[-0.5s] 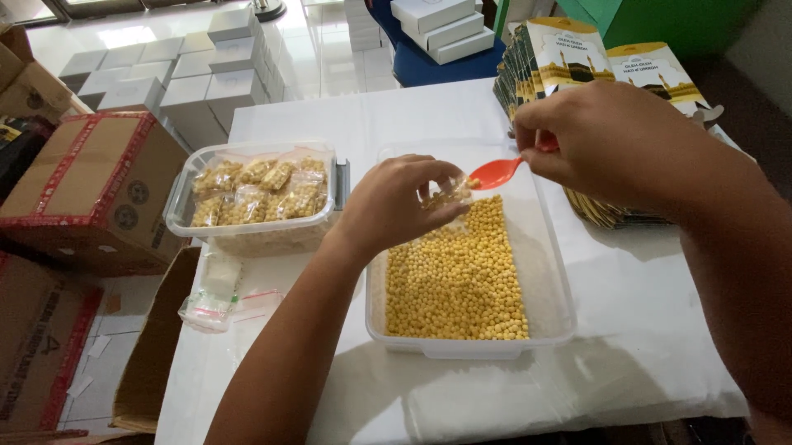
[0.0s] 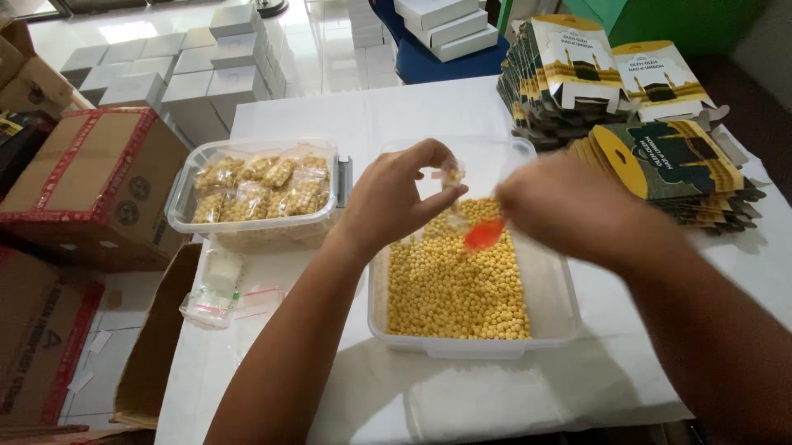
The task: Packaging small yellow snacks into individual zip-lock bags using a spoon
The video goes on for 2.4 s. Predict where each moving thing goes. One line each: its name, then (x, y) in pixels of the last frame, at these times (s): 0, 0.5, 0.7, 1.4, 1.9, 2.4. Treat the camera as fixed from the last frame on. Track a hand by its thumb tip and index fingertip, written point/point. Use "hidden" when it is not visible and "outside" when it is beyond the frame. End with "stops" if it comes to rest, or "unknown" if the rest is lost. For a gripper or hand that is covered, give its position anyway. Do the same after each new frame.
orange plastic spoon: (497, 226) (452, 269) stops
small zip-lock bag of yellow snacks: (450, 183) (435, 178) (446, 174) (455, 166) (453, 183) (437, 169)
left hand: (464, 192)/(448, 170) (456, 184)/(428, 163) (462, 170)/(439, 149) (435, 145)/(433, 150) (447, 163)/(442, 162) (434, 153)/(427, 147)
right hand: (518, 211)/(525, 230) (450, 181)/(458, 181) (457, 155)/(460, 156) (462, 145)/(466, 148) (450, 162)/(455, 164) (456, 151)/(462, 157)

